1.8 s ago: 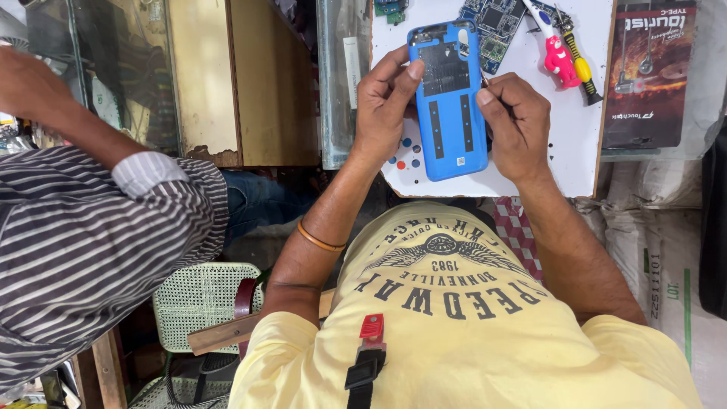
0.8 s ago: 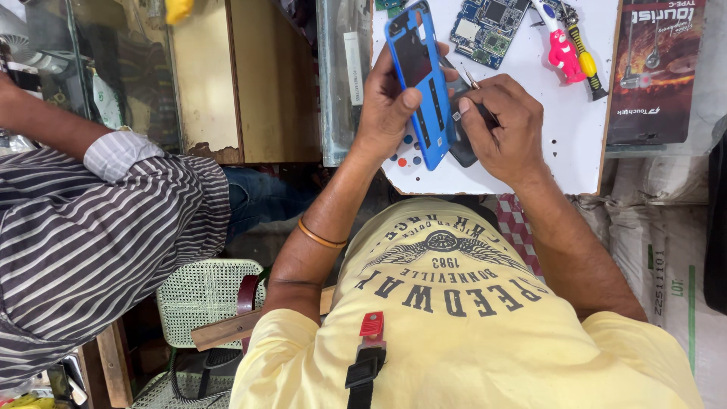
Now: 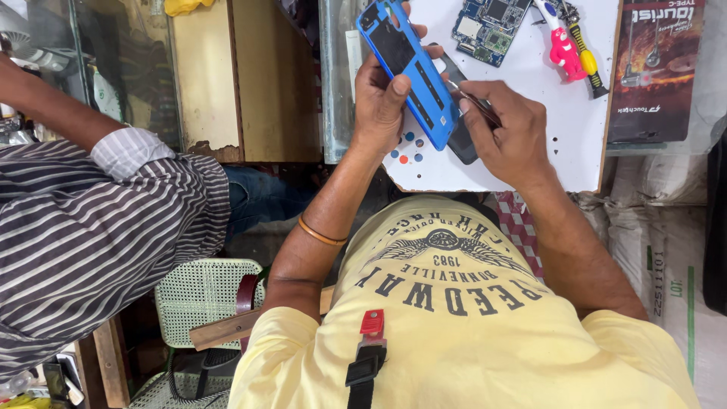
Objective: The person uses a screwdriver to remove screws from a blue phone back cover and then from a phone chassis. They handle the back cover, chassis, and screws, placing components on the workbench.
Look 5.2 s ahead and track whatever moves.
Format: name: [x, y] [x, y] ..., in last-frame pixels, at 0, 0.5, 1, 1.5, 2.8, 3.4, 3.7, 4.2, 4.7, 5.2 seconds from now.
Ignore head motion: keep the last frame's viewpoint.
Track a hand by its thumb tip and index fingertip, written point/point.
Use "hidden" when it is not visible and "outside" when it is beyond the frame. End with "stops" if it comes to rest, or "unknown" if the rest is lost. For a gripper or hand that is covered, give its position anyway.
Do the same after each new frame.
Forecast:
blue phone back cover: [409, 73] [427, 88] [428, 95] [425, 102] [414, 93] [410, 98] [421, 97] [433, 109] [422, 95] [418, 90]
thin metal screwdriver tool: [473, 100] [467, 87] [458, 66] [457, 39] [482, 49] [487, 55] [503, 23] [489, 24] [486, 31] [467, 57]
left hand: [403, 88]/[409, 23] [423, 115]/[437, 29] [418, 111]/[421, 11] [396, 87]/[422, 25] [373, 53]/[437, 40] [376, 64]/[428, 43] [381, 59]/[456, 49] [422, 80]/[455, 26] [390, 56]/[439, 29] [388, 50]/[451, 63]
right hand: [466, 100]/[467, 86] [467, 95]/[462, 74] [467, 84]/[459, 62] [472, 59]/[469, 43] [475, 46]/[476, 39] [470, 50]/[476, 43] [507, 32]/[499, 25] [483, 52]/[485, 41] [490, 48]/[497, 29] [458, 51]/[455, 36]

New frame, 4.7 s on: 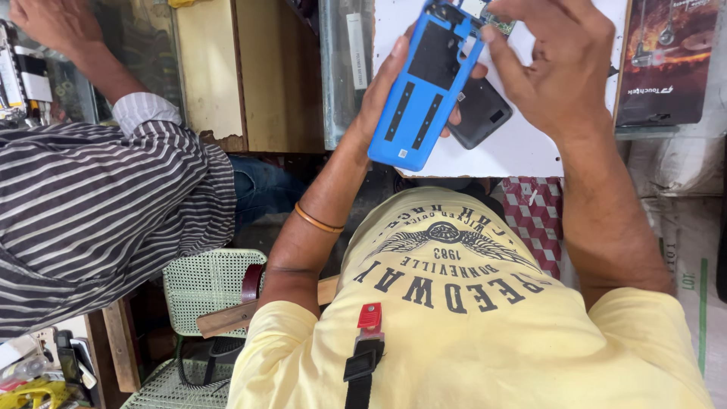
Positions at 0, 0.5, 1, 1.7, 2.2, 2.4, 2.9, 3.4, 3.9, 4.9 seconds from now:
blue phone back cover: [427, 84] [423, 80] [424, 66] [405, 59] [371, 42] [355, 45] [297, 54] [246, 120] [300, 90] [334, 80]
dark grey phone back cover: [477, 109] [477, 109] [477, 109] [477, 109] [477, 109] [477, 109] [477, 109] [425, 59] [435, 79] [466, 67]
thin metal screwdriver tool: [493, 16] [473, 43] [392, 143] [447, 104] [475, 107] [481, 107] [509, 83] [479, 93] [484, 120] [501, 111]
left hand: [394, 44]/[445, 16] [392, 39]/[457, 52] [386, 42]/[439, 7] [382, 104]/[423, 30] [397, 101]/[355, 26] [386, 95]/[336, 29] [259, 75]/[312, 31] [226, 151]/[237, 96] [278, 125]/[307, 68] [310, 118]/[351, 60]
right hand: [497, 34]/[504, 14] [464, 38]/[460, 22] [402, 157]/[399, 148] [454, 117]/[447, 101] [474, 111]/[473, 99] [479, 110]/[478, 97] [510, 96]/[512, 78] [461, 122]/[468, 101] [472, 151]/[474, 126] [479, 136]/[485, 115]

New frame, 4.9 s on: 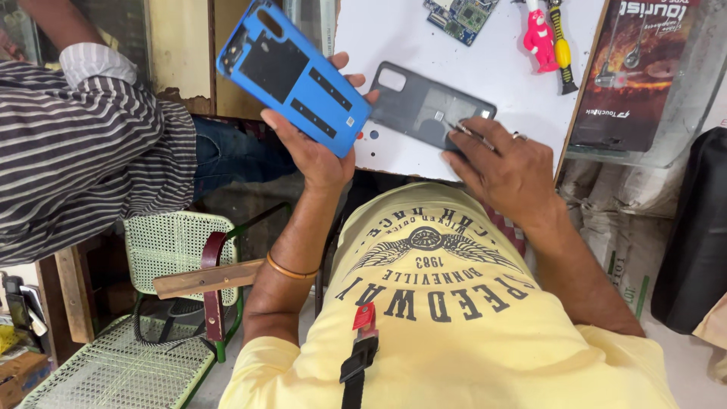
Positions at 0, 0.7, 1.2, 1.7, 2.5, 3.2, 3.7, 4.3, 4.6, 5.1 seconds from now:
blue phone back cover: [294, 80] [289, 130] [284, 141] [278, 142] [200, 171] [180, 193] [211, 182] [116, 222] [160, 203] [270, 121]
dark grey phone back cover: [431, 108] [419, 126] [420, 131] [483, 89] [335, 111] [290, 148] [349, 173] [309, 201] [402, 149] [450, 106]
thin metal screwdriver tool: [470, 134] [455, 118] hidden hidden hidden hidden hidden hidden hidden hidden
left hand: [264, 120]/[316, 57] [273, 126]/[322, 66] [281, 135]/[324, 70] [282, 134]/[326, 72] [197, 204]/[226, 120] [179, 234]/[199, 151] [192, 223]/[222, 138] [102, 286]/[95, 171] [146, 257]/[157, 160] [247, 134]/[308, 69]
right hand: [446, 157]/[454, 136] [430, 164]/[447, 119] [440, 150]/[455, 82] [507, 96]/[516, 68] [395, 125]/[379, 107] [364, 135]/[343, 118] [422, 174]/[405, 149] [361, 200]/[352, 177] [445, 147]/[434, 117] [477, 117]/[484, 103]

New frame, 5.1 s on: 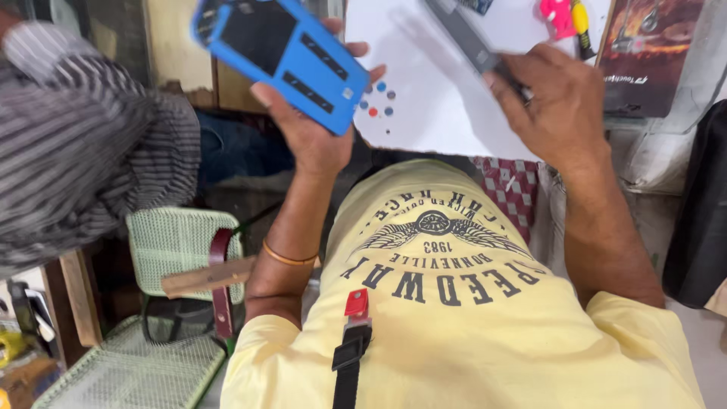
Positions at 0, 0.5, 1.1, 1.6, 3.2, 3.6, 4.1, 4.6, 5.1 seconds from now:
blue phone back cover: [284, 55] [401, 72] outside outside [487, 36] stops
dark grey phone back cover: [471, 40] [475, 54] [524, 6] stops
thin metal screwdriver tool: hidden hidden [472, 36] [480, 33] hidden [545, 16] [512, 52] [502, 46] [520, 43]
left hand: [255, 101]/[315, 35] [365, 89]/[427, 66] outside outside [443, 23]/outside [416, 25]/[454, 16] [409, 13]/[456, 11] outside outside
right hand: [489, 82]/[497, 67] [508, 61]/[535, 28] [482, 54]/[480, 26] [485, 43]/[488, 16] outside [525, 37]/[523, 48] [494, 63]/[496, 69] [481, 68]/[488, 66] [515, 54]/[524, 31]

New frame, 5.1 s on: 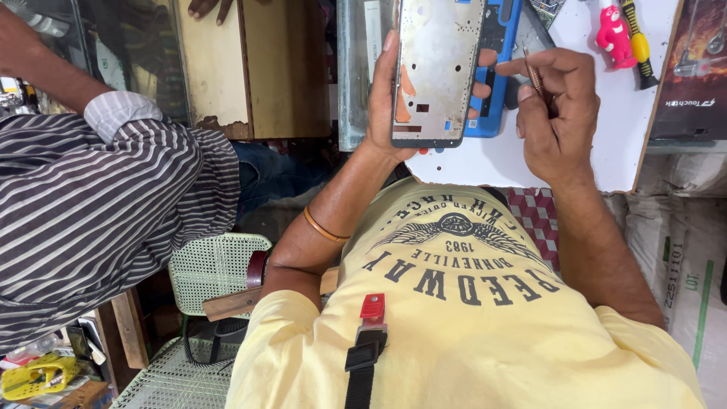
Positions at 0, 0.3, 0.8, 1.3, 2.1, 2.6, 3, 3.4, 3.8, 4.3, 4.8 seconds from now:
metal phone chassis with black rim: [438, 59] [424, 64] [425, 64] [457, 78] [460, 80] [454, 71] [451, 72] [442, 67] [426, 64] [436, 69] [435, 70]
thin metal screwdriver tool: [534, 77] [529, 83] [527, 82] [533, 49] [519, 28] [504, 57] [494, 76] [485, 94] [469, 128] [480, 109] [480, 107]
left hand: [387, 41]/[472, 32] [375, 28]/[463, 28] [374, 32]/[460, 30] [417, 74]/[484, 48] [430, 101]/[484, 50] [425, 96]/[474, 46] [426, 89]/[470, 48] [403, 63]/[463, 38] [376, 55]/[455, 42] [390, 69]/[463, 48] [393, 71]/[463, 53]
right hand: [530, 87]/[538, 66] [521, 87]/[531, 72] [521, 83]/[524, 69] [526, 46]/[530, 29] [541, 43]/[535, 29] [556, 30]/[548, 28] [531, 33]/[526, 30] [491, 110]/[494, 101] [475, 136]/[475, 128] [489, 120]/[492, 114] [492, 128]/[493, 118]

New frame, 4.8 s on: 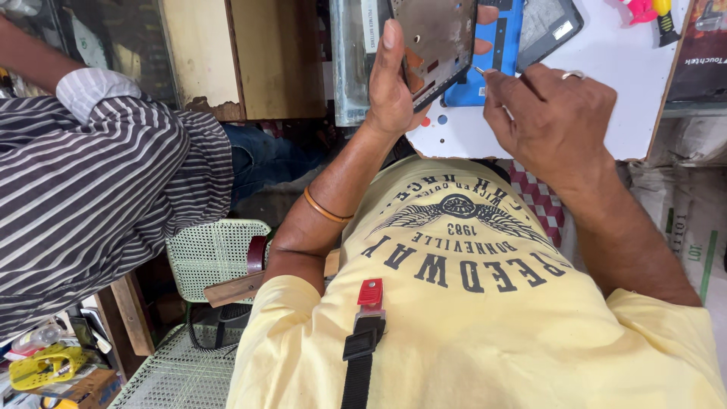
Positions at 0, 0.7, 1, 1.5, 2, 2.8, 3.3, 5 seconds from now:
metal phone chassis with black rim: [434, 32] [431, 23] [435, 28] [448, 26] [469, 43] [471, 38] [461, 30] [648, 132]
thin metal screwdriver tool: [483, 73] [438, 107] [447, 107] [417, 105] [458, 75] [552, 6] [581, 10] hidden
left hand: [387, 36]/[464, 13] outside outside outside [426, 14]/[500, 42] [427, 19]/[499, 27] [412, 18]/[487, 4] [183, 92]/[165, 118]
right hand: [496, 96]/[497, 85] [442, 117]/[442, 105] [448, 114]/[442, 99] [437, 119]/[430, 106] outside outside outside [715, 140]/[703, 156]

